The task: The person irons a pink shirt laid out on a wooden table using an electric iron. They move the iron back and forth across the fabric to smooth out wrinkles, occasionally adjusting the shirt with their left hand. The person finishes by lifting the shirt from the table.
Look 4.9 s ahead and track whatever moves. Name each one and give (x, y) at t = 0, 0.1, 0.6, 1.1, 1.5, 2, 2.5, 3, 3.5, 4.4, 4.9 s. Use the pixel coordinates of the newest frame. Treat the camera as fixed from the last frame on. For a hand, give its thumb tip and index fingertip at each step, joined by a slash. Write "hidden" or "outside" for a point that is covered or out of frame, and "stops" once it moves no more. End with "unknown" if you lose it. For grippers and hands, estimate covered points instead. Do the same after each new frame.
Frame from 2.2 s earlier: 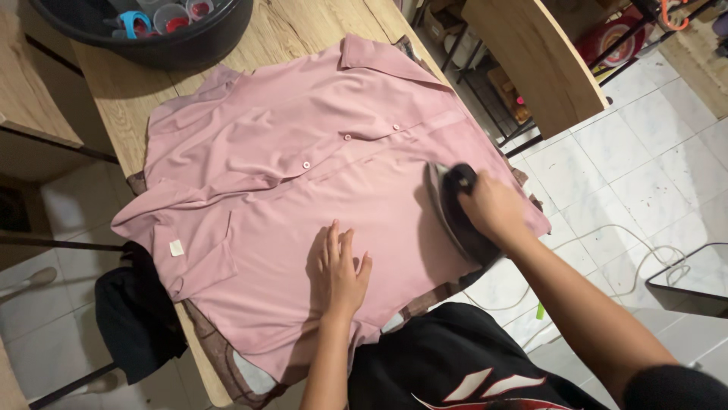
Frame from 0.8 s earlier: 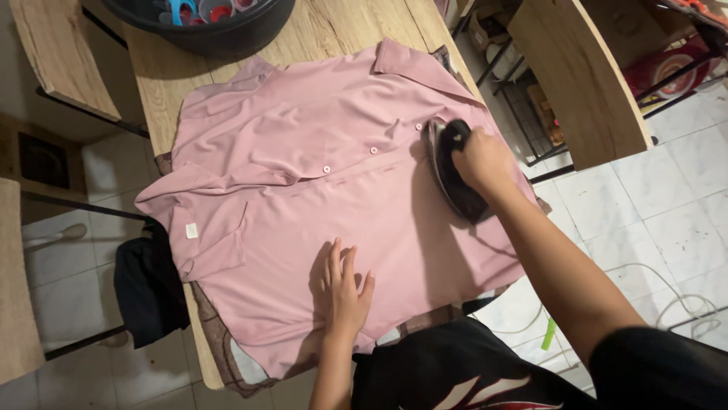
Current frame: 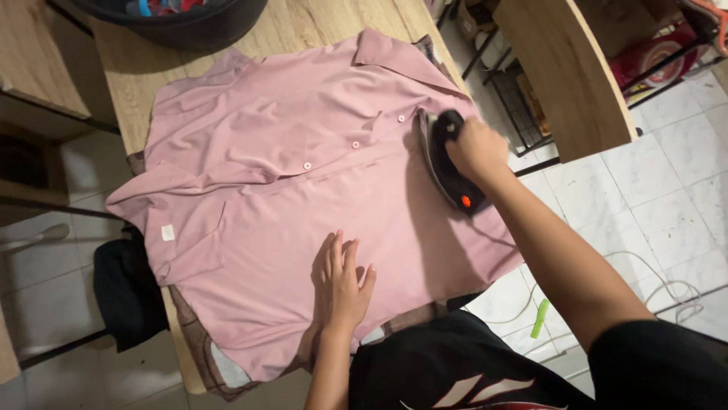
black electric iron: (450, 161) (466, 182) (456, 139) (489, 196) (472, 135) (530, 242) (506, 182) (515, 190) (538, 252) (503, 153) (510, 156)
left hand: (373, 268)/(356, 240) (375, 266)/(359, 239) (383, 268)/(366, 239) (390, 261)/(376, 231) (393, 262)/(377, 234) (406, 259)/(392, 229) (407, 261)/(394, 231) (404, 262)/(390, 234) (418, 260)/(409, 228) (403, 267)/(388, 237) (401, 267)/(386, 238)
right hand: (451, 145)/(469, 136) (466, 166)/(486, 154) (455, 117)/(473, 107) (492, 178)/(510, 171) (471, 115)/(489, 110) (537, 226)/(558, 222) (512, 164)/(530, 157) (519, 172)/(535, 167) (541, 238)/(559, 234) (503, 135)/(517, 127) (507, 142)/(514, 125)

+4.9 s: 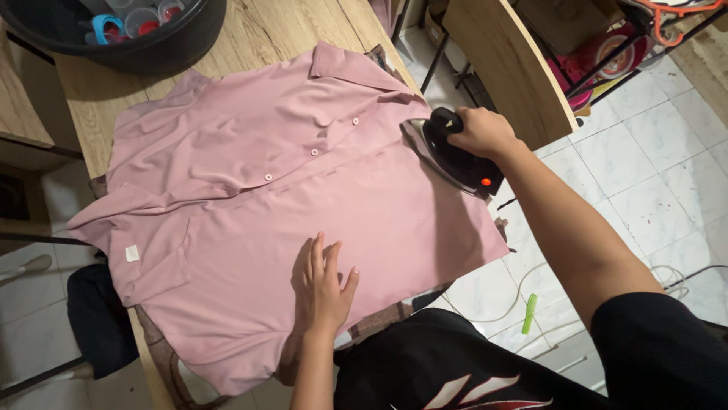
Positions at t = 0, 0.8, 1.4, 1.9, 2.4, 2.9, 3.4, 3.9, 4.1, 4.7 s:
black electric iron: (457, 154) (441, 157) (468, 197) (501, 263) (452, 157) (455, 171) (503, 258) (485, 275) (425, 279) (330, 284)
left hand: (357, 272)/(339, 244) (356, 271)/(340, 244) (356, 269)/(343, 241) (371, 266)/(362, 235) (354, 283)/(339, 254) (357, 285)/(340, 256) (367, 278)/(355, 247) (343, 282)/(329, 252) (324, 285)/(305, 255) (252, 287)/(233, 268)
right hand: (452, 140)/(458, 124) (436, 145)/(442, 130) (470, 181)/(488, 170) (505, 250)/(524, 246) (447, 139)/(462, 132) (454, 154)/(471, 144) (511, 251)/(531, 246) (481, 263)/(502, 249) (412, 278)/(428, 257) (321, 287)/(309, 253)

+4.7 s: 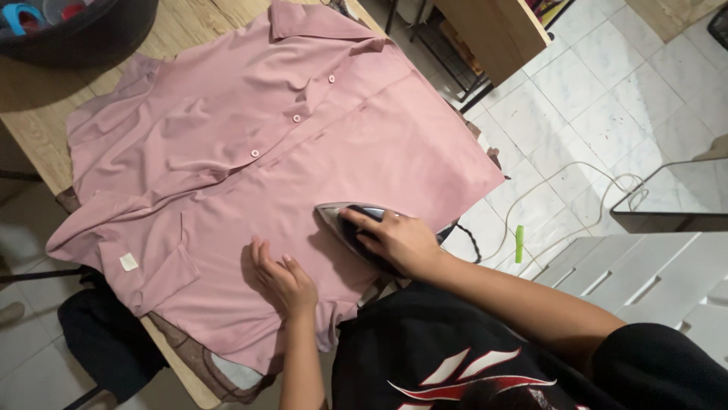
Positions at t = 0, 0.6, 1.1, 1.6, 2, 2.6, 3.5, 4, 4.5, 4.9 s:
black electric iron: (370, 235) (437, 191) (436, 191) (449, 205) (450, 197) (431, 143) (460, 190) (446, 127) (527, 64) (515, 49)
pink button-up shirt: (275, 188) (275, 188) (275, 188) (275, 188) (275, 188) (275, 188) (275, 188) (275, 188) (299, 183) (312, 167)
left hand: (287, 255)/(263, 240) (290, 249)/(272, 233) (296, 246)/(275, 230) (307, 243)/(276, 223) (308, 243)/(277, 222) (309, 246)/(278, 225) (310, 244)/(284, 223) (314, 213)/(294, 198) (365, 135)/(349, 118) (443, 237)/(441, 224)
right hand: (361, 239)/(343, 208) (432, 182)/(428, 148) (433, 182)/(429, 148) (450, 194)/(452, 158) (448, 185)/(447, 151) (423, 124)/(422, 91) (458, 176)/(451, 143) (441, 117)/(442, 83) (532, 53)/(534, 26) (517, 41)/(515, 14)

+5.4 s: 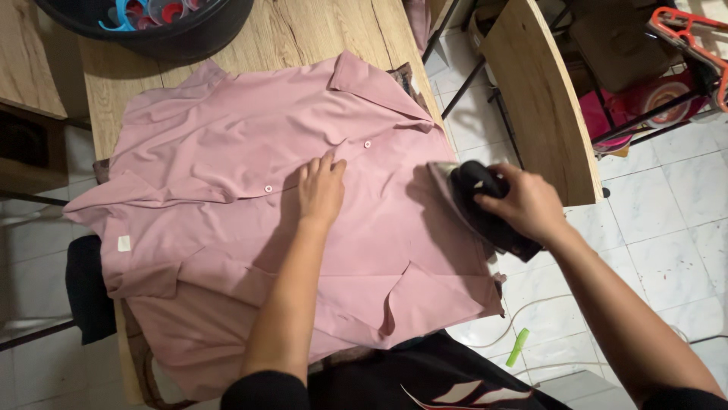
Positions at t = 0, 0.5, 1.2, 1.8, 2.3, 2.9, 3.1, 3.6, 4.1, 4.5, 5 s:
black electric iron: (487, 207) (420, 222) (267, 235) (166, 241) (138, 248) (135, 289) (133, 301) (157, 337) (167, 341) (137, 277) (161, 285)
pink button-up shirt: (284, 216) (268, 220) (199, 234) (186, 238) (222, 222) (215, 229) stops
left hand: (338, 177)/(343, 162) (292, 270)/(279, 242) (189, 371)/(192, 361) (142, 342)/(120, 332) (126, 315)/(128, 315) (85, 351)/(91, 345) (87, 353)/(92, 343) (82, 352)/(97, 336) (79, 359)/(94, 338) (87, 354)/(99, 337) (97, 349)/(93, 339)
right hand: (480, 201)/(490, 171) (427, 227)/(421, 199) (254, 240)/(256, 214) (146, 246)/(145, 218) (119, 257)/(112, 230) (121, 307)/(110, 275) (121, 320)/(112, 289) (147, 360)/(140, 323) (152, 358)/(150, 320) (117, 281)/(121, 254) (147, 295)/(150, 265)

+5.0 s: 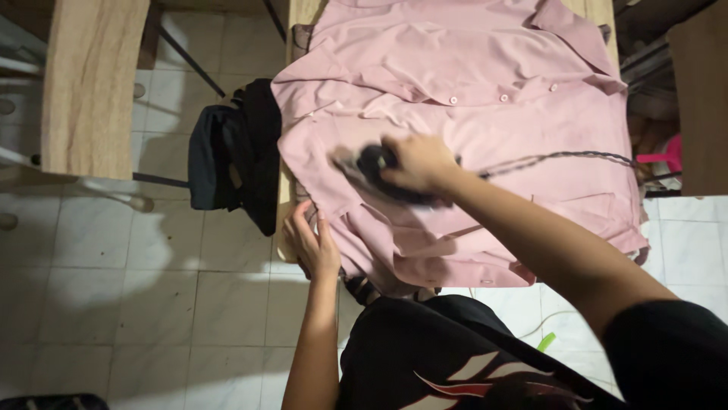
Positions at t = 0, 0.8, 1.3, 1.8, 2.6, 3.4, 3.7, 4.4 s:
black electric iron: (398, 173) (462, 184) (457, 154) (473, 245) (451, 152) (548, 203) (566, 148) (580, 257)
left hand: (322, 212)/(310, 203) (363, 206)/(348, 185) (363, 213)/(349, 192) (372, 207)/(357, 183) (371, 216)/(358, 192) (427, 198)/(414, 174) (435, 202)/(421, 177) (486, 193)/(475, 168)
right hand: (386, 177)/(390, 151) (456, 185)/(465, 161) (454, 152)/(458, 131) (468, 265)/(468, 232) (448, 154)/(449, 132) (548, 208)/(556, 188) (569, 143)/(576, 124) (581, 275)/(581, 252)

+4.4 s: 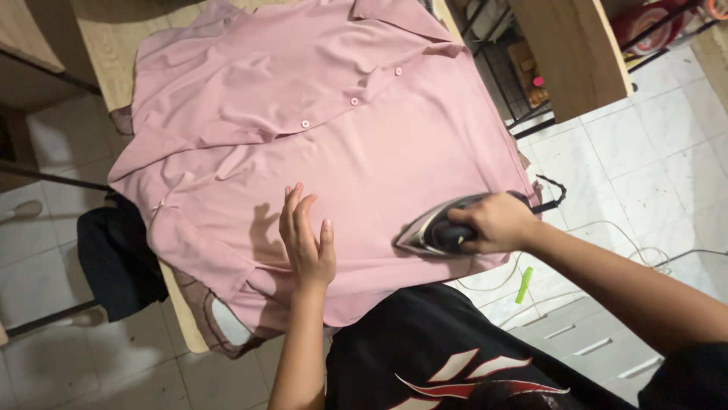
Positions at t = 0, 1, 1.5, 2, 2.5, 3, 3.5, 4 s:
black electric iron: (457, 228) (439, 123) (520, 207) (524, 165) (515, 138) (551, 236) (504, 158) (570, 223)
left hand: (329, 219)/(314, 196) (323, 239)/(305, 216) (370, 212)/(356, 188) (399, 201)/(385, 175) (409, 199)/(395, 176) (431, 193)/(418, 170) (426, 202)/(414, 178) (432, 200)/(419, 176)
right hand: (462, 246)/(457, 222) (436, 116)/(436, 95) (519, 197)/(533, 184) (526, 147)/(541, 138) (520, 117)/(534, 106) (556, 227)/(570, 216) (503, 141)/(523, 129) (578, 218)/(595, 202)

